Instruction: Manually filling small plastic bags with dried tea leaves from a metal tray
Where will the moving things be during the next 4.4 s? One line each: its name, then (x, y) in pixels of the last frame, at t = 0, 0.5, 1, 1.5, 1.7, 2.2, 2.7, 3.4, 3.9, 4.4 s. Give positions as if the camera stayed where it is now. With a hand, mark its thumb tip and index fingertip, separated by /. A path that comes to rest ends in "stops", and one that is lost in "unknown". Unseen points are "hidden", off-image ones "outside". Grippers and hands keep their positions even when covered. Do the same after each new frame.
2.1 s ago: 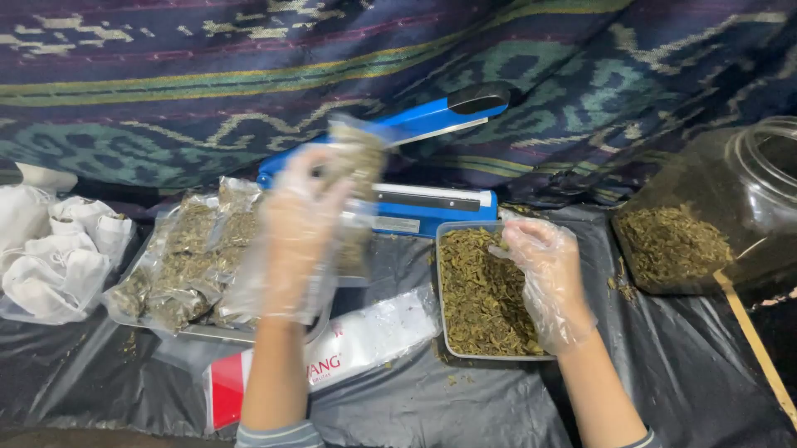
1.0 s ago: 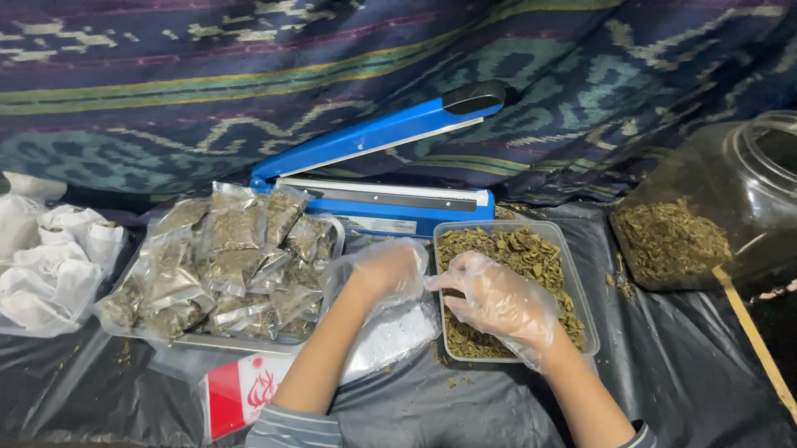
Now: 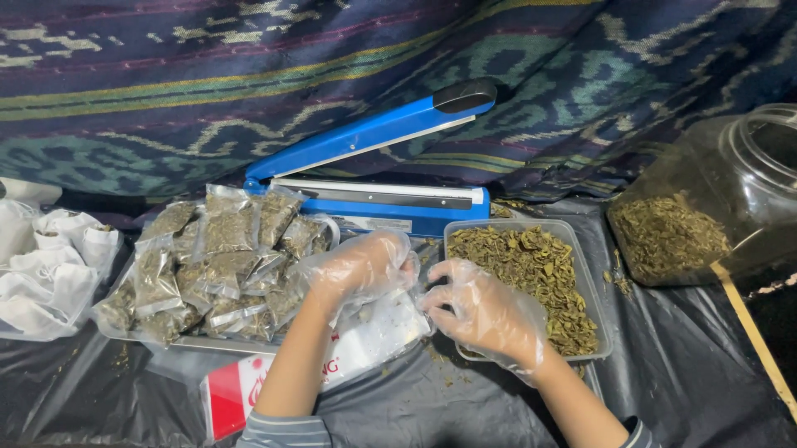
red and white pack of plastic bags: (334, 355) (335, 355) (337, 355) (335, 356) (335, 359) (338, 370) stops
single clear plastic bag: hidden hidden hidden (420, 306) (429, 296) (447, 243) (417, 273) (415, 288) stops
thin stack of clear plastic bags: hidden hidden hidden (410, 313) (420, 303) (443, 252) (408, 280) (401, 298) stops
left hand: (404, 271)/(399, 277) (405, 268)/(408, 279) (410, 274)/(414, 284) (417, 275)/(407, 285) (425, 288)/(439, 268) (429, 231)/(433, 232) (418, 257)/(420, 262) (418, 247)/(413, 264) (425, 268)/(444, 251) (416, 265)/(425, 271)
right hand: (435, 315)/(434, 312) (428, 317)/(433, 298) (432, 321)/(445, 320) (455, 273)/(458, 287) (467, 264)/(459, 265) (510, 237)/(489, 234) (467, 254)/(465, 235) (438, 274)/(444, 285) (444, 281)/(450, 291) (436, 286)/(440, 284)

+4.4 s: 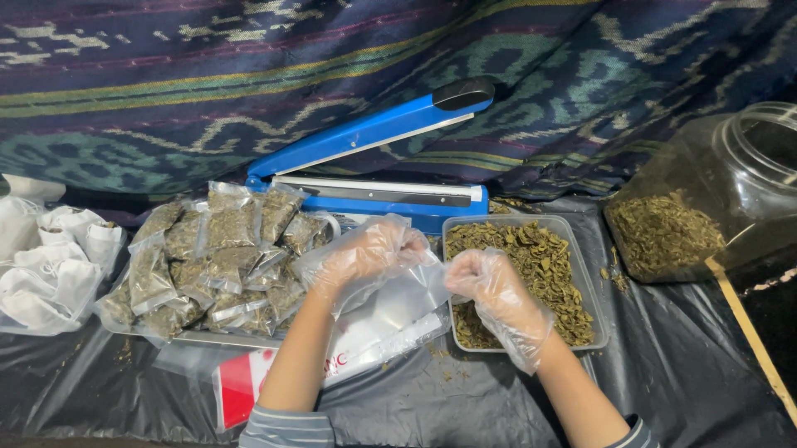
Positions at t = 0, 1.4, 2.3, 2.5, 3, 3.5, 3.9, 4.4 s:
single clear plastic bag: (421, 284) (439, 283) (472, 265) (480, 268) (469, 270) (485, 251) (491, 262) (462, 243)
left hand: (416, 262)/(425, 268) (439, 274)/(447, 263) (447, 281)/(435, 206) (490, 291)/(497, 226) (408, 274)/(402, 279) (477, 279)/(463, 202) (466, 271)/(455, 263) (440, 258)/(429, 267)
right hand: (436, 282)/(440, 281) (447, 277)/(464, 287) (538, 224)/(536, 227) (539, 225)/(530, 229) (574, 217)/(559, 224) (577, 218)/(563, 230) (582, 218)/(568, 231) (535, 241)/(556, 217)

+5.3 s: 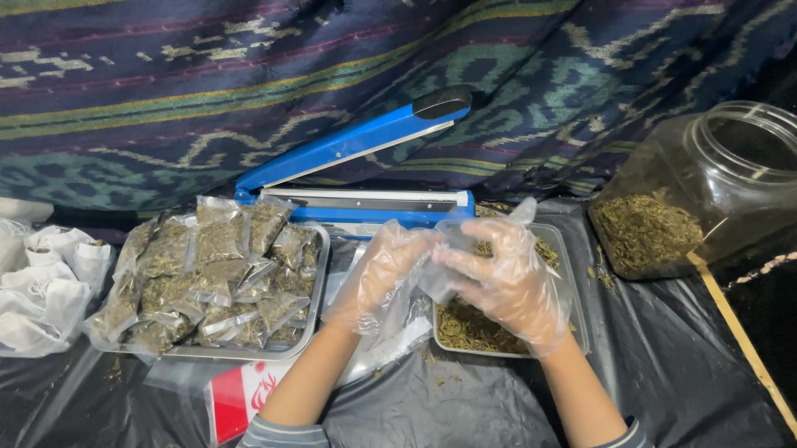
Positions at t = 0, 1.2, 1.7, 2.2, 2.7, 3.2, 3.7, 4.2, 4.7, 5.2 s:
single clear plastic bag: (442, 259) (463, 263) (459, 297) (463, 284) (466, 289) stops
left hand: (434, 248)/(426, 253) (481, 260)/(469, 259) (473, 257)/(459, 270) (473, 253)/(466, 258) (471, 252)/(472, 253) (465, 248)/(463, 237) (468, 255)/(469, 241) (465, 246)/(461, 237) (464, 258)/(473, 253) (465, 263)/(462, 252)
right hand: (444, 268)/(441, 253) (491, 248)/(484, 250) (477, 256)/(470, 244) (478, 263)/(481, 267) (479, 261)/(482, 257) (473, 256)/(471, 250) (481, 257)/(479, 252) (465, 266)/(466, 264) (457, 259)/(467, 254) (458, 263)/(471, 248)

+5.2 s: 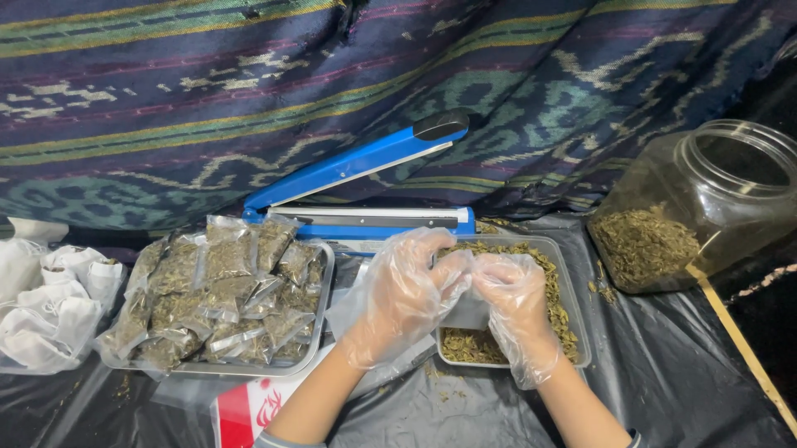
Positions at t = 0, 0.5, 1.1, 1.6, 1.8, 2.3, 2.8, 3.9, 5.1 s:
single clear plastic bag: (467, 305) (466, 306) (458, 311) (460, 310) (461, 310) (457, 309) (462, 302) (458, 284) (464, 278)
left hand: (464, 277)/(461, 267) (459, 275)/(458, 266) (470, 280)/(463, 272) (473, 289)/(472, 268) (471, 294)/(469, 274) (456, 273)/(470, 266) (465, 270)/(473, 280) (475, 318)/(480, 254) (452, 284)/(467, 250)
right hand: (458, 277)/(471, 263) (464, 282)/(476, 270) (478, 289)/(466, 311) (461, 294)/(455, 291) (461, 294)/(453, 295) (476, 292)/(472, 283) (452, 301)/(450, 294) (470, 289)/(474, 283) (477, 288)/(454, 295)

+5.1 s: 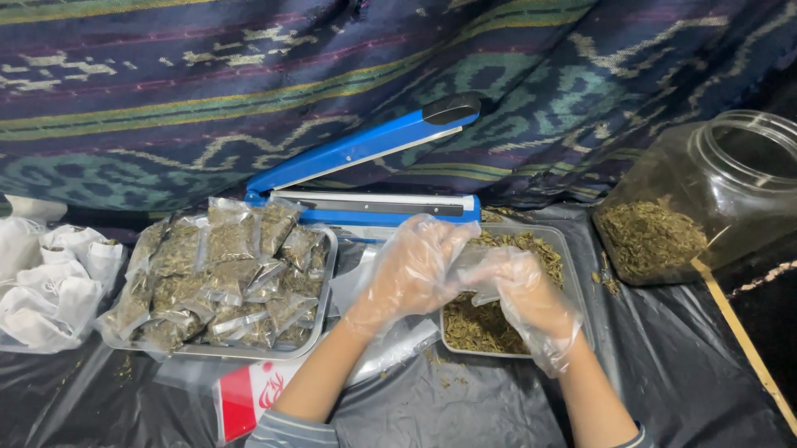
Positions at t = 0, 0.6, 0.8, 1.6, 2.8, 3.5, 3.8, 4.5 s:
left hand: (458, 271)/(474, 237) (445, 258)/(440, 260) (449, 271)/(443, 267) (464, 271)/(458, 265) (464, 282)/(451, 272) (464, 278)/(452, 272) (464, 279)/(452, 274) (469, 272)/(452, 263)
right hand: (482, 276)/(459, 283) (512, 250)/(497, 239) (473, 299)/(460, 279) (499, 278)/(487, 266) (499, 263)/(506, 240) (495, 262)/(501, 245) (492, 251)/(493, 244) (483, 325)/(466, 295)

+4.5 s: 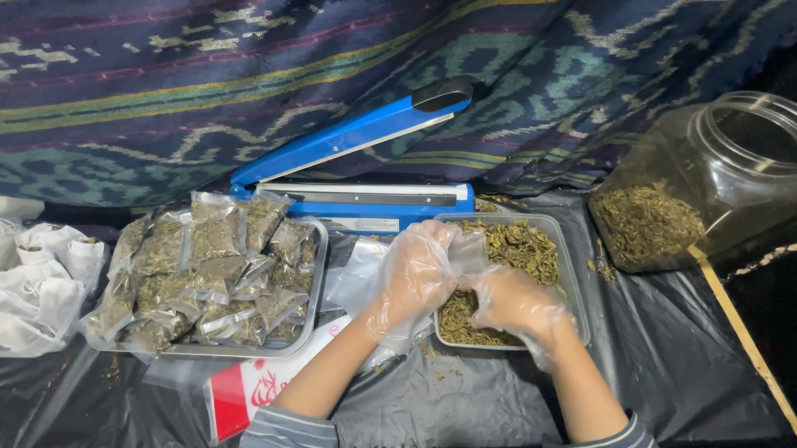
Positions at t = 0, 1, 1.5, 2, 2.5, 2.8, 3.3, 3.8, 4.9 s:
single clear plastic bag: (466, 254) (464, 256) (464, 254) (468, 257) (494, 246) (514, 239) (532, 253) (505, 248) (474, 241)
left hand: (462, 265)/(445, 256) (469, 272)/(445, 257) (455, 277)/(453, 255) (456, 274)/(456, 259) (455, 278)/(455, 259) (471, 296)/(463, 250) (460, 248)/(461, 224) (520, 326)/(486, 216) (412, 248)/(422, 244)
right hand: (477, 318)/(460, 287) (495, 250)/(507, 225) (494, 251)/(503, 235) (484, 248)/(485, 256) (519, 249)/(528, 260) (562, 236)/(564, 233) (580, 218)/(579, 221) (525, 246)/(540, 260) (507, 239)/(500, 249)

